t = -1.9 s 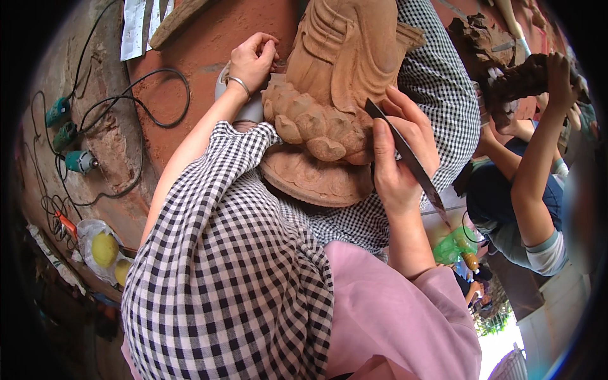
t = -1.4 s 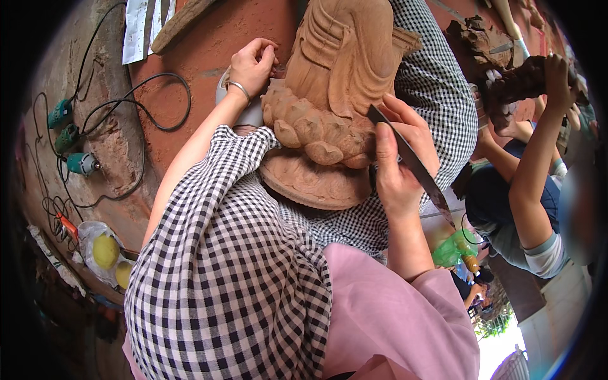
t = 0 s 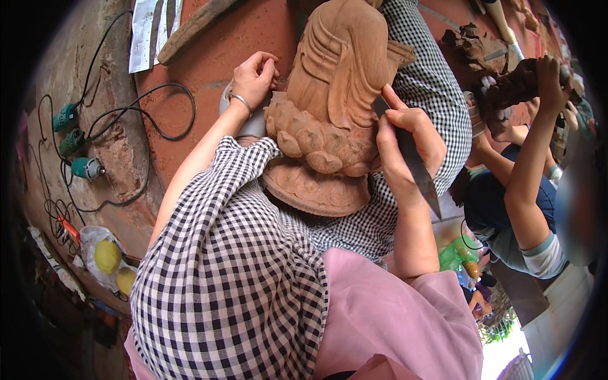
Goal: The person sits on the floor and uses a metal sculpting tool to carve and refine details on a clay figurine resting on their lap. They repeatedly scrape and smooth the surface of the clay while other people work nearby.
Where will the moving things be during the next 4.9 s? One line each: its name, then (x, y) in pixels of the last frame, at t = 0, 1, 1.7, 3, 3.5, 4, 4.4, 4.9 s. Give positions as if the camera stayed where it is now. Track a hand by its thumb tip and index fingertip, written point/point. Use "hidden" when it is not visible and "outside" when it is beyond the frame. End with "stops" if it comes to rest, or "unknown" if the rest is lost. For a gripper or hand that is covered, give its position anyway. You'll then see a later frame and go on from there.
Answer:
flat metal carving blade: (410, 155) (429, 145) (424, 138) (440, 138) (429, 132) (389, 58) (391, 64) (373, 51)
right hand: (382, 119)/(388, 113) (402, 116)/(411, 109) (391, 113)/(386, 107) (426, 116)/(420, 116) (389, 118)/(395, 115) (375, 93)/(374, 80) (374, 95)/(374, 84) (371, 95)/(363, 80)

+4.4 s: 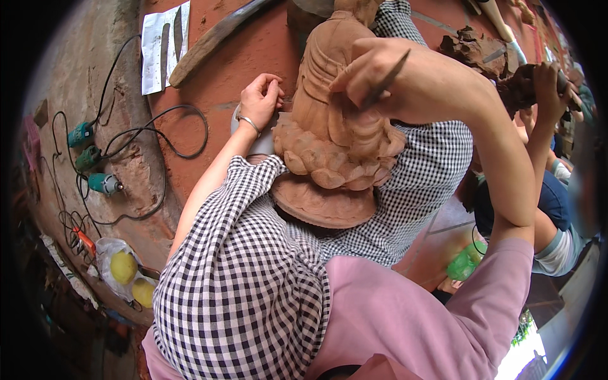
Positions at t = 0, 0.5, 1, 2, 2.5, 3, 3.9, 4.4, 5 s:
flat metal carving blade: (385, 82) (367, 70) (383, 86) (454, 77) (427, 101) (415, 100) (396, 99) (389, 74) (416, 76)
right hand: (371, 112)/(370, 102) (368, 113)/(359, 99) (363, 113)/(354, 98) (410, 78)/(411, 80) (387, 120)/(394, 111) (378, 119)/(388, 108) (378, 124)/(380, 108) (371, 115)/(366, 97) (381, 109)/(378, 94)

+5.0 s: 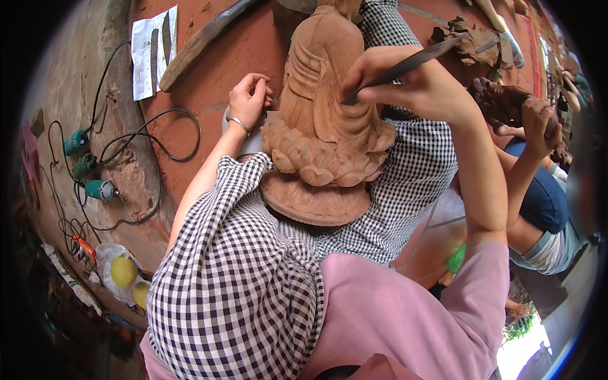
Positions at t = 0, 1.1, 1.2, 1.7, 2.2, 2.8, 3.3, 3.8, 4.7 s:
flat metal carving blade: (404, 67) (414, 118) (423, 119) (400, 136) (430, 116) (414, 130) (407, 131) (404, 128) (416, 131)
right hand: (369, 103)/(365, 88) (373, 121)/(373, 115) (381, 116)/(378, 112) (363, 130)/(365, 120) (394, 104)/(390, 91) (378, 117)/(376, 115) (367, 97)/(373, 92) (371, 97)/(375, 95) (372, 101)/(376, 99)

